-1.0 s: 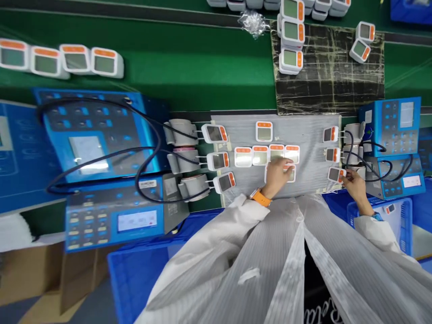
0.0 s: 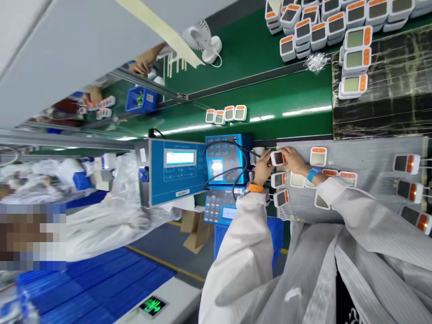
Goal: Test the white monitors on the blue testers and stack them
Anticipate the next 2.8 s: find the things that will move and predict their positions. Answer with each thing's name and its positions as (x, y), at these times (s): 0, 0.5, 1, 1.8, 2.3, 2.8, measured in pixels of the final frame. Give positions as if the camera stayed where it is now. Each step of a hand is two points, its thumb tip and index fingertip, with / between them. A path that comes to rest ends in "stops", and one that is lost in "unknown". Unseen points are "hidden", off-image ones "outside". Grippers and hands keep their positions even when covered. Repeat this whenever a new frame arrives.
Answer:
white monitor with orange buttons: (278, 158) (279, 158) (286, 167) (289, 177) (325, 186) (329, 172)
white monitor with orange buttons: (278, 179) (278, 179) (278, 179) (286, 183) (312, 185) (316, 175)
left hand: (272, 165)/(276, 155) (268, 162)/(271, 157) (271, 182)/(275, 177) (293, 188)/(285, 164) (317, 188)/(311, 176) (316, 174)/(311, 164)
right hand: (280, 167)/(276, 151) (281, 166)/(278, 152) (285, 177)/(282, 164) (297, 187)/(285, 172) (323, 186)/(315, 175) (330, 174)/(324, 156)

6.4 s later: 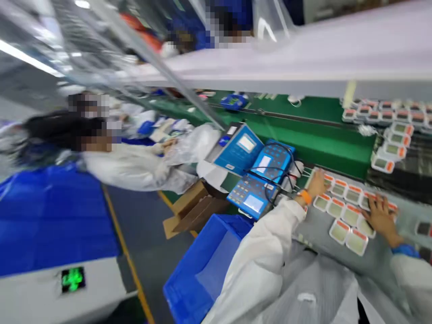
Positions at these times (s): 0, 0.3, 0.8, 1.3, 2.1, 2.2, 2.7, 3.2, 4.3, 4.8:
white monitor with orange buttons: (340, 188) (340, 188) (340, 188) (340, 188) (340, 188) (340, 188) (340, 188) (340, 188) (311, 193) (308, 193)
white monitor with orange buttons: (327, 182) (327, 182) (323, 180) (314, 177) (314, 177) (314, 177) (313, 178) (310, 177) (314, 178) (314, 178)
right hand: (364, 208)/(367, 196) (337, 197)/(339, 186) (316, 183)/(320, 176) (316, 172)/(311, 178) (314, 174)/(311, 178) (314, 174)/(310, 178) (312, 174)/(310, 179) (306, 175)/(307, 177) (313, 188)/(308, 186) (310, 189)/(303, 191)

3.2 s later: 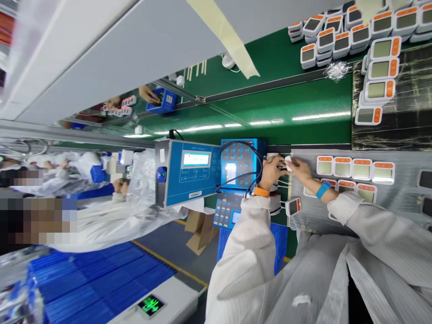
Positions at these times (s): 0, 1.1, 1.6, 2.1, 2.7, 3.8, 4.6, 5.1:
white monitor with orange buttons: (293, 206) (293, 206) (293, 206) (293, 206) (293, 206) (293, 206) (293, 205) (374, 127)
white monitor with orange buttons: (325, 166) (296, 183) (293, 182) stops
left hand: (287, 170)/(286, 162) (285, 184)/(288, 184) (285, 179)/(287, 181) (285, 178)/(288, 180) (286, 188)/(288, 188) (286, 187)/(286, 177) (284, 206)/(288, 204) (286, 202)/(284, 196)
right hand: (283, 162)/(287, 161) (295, 177)/(290, 174) (294, 176)/(288, 179) (292, 175)/(289, 177) (291, 176)/(289, 176) (286, 180)/(291, 174) (297, 216)/(291, 202) (377, 130)/(381, 119)

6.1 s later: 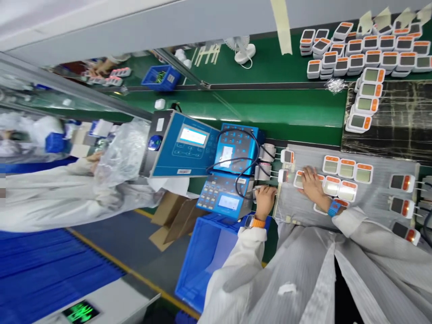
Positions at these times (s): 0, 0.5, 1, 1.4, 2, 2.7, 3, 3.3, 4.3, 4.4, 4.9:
white monitor with orange buttons: (402, 183) (402, 183) (402, 183) (402, 183) (402, 183) (402, 183) (402, 183) (402, 183) (404, 180) (403, 181) (401, 173)
white monitor with orange buttons: (300, 179) (284, 196) (283, 197) (283, 196) (282, 196) (281, 197) (282, 197) (280, 198) (281, 193) stops
left hand: (275, 190)/(278, 191) (276, 194)/(278, 195) (276, 193)/(278, 195) (276, 190)/(278, 195) (277, 199)/(278, 200) (276, 199)/(278, 202) (279, 204)/(279, 191) (281, 205)/(280, 191) (391, 187)/(403, 172) (394, 188)/(408, 173) (389, 181)/(406, 163)
right hand: (299, 188)/(298, 174) (285, 191)/(278, 194) (283, 192)/(280, 195) (283, 191)/(280, 194) (282, 190)/(280, 194) (279, 191)/(279, 195) (272, 204)/(281, 193) (285, 209)/(288, 194) (413, 185)/(404, 182) (412, 185)/(404, 182) (414, 175)/(407, 172)

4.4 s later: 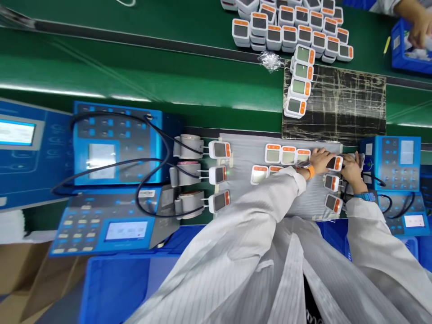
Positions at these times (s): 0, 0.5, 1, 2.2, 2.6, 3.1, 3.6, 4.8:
white monitor with orange buttons: (334, 163) (332, 157) (303, 130) (298, 107) (313, 114) (345, 95) (383, 74) (383, 74)
white monitor with orange buttons: (304, 156) (304, 156) (304, 156) (304, 156) (304, 156) (304, 156) (304, 156) (325, 162)
left hand: (328, 170)/(337, 156) (324, 165)/(335, 148) (300, 138)/(296, 120) (288, 113)/(285, 110) (313, 112)/(312, 113) (305, 156)/(306, 142) (292, 163)/(291, 151) (323, 171)/(325, 155)
right hand: (340, 165)/(335, 163) (340, 158)/(336, 155) (306, 128)/(308, 129) (306, 110)/(305, 115) (314, 112)/(317, 114) unknown

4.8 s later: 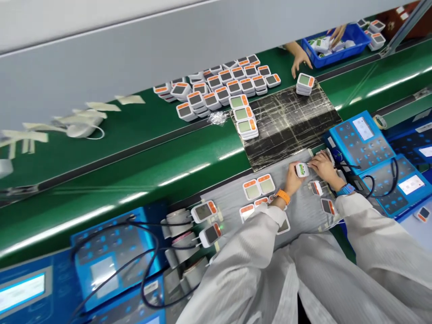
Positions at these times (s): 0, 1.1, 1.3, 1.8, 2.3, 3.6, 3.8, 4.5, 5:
white monitor with orange buttons: (317, 187) (317, 187) (317, 187) (317, 187) (317, 187) (319, 184) (319, 182) (309, 176) (300, 100)
left hand: (306, 179)/(299, 164) (306, 177)/(301, 164) (306, 177)/(302, 164) (309, 175)/(306, 162) (292, 176)/(284, 162) (322, 193)/(319, 176) (324, 191)/(319, 175) (309, 190)/(299, 172) (333, 211)/(331, 196)
right hand: (309, 165)/(306, 166) (310, 169)/(309, 172) (310, 170)/(308, 172) (313, 169)/(309, 171) (311, 163)/(314, 164) (326, 183)/(326, 182) (325, 189)/(327, 185) (306, 171)/(314, 171) (327, 151)/(325, 147)

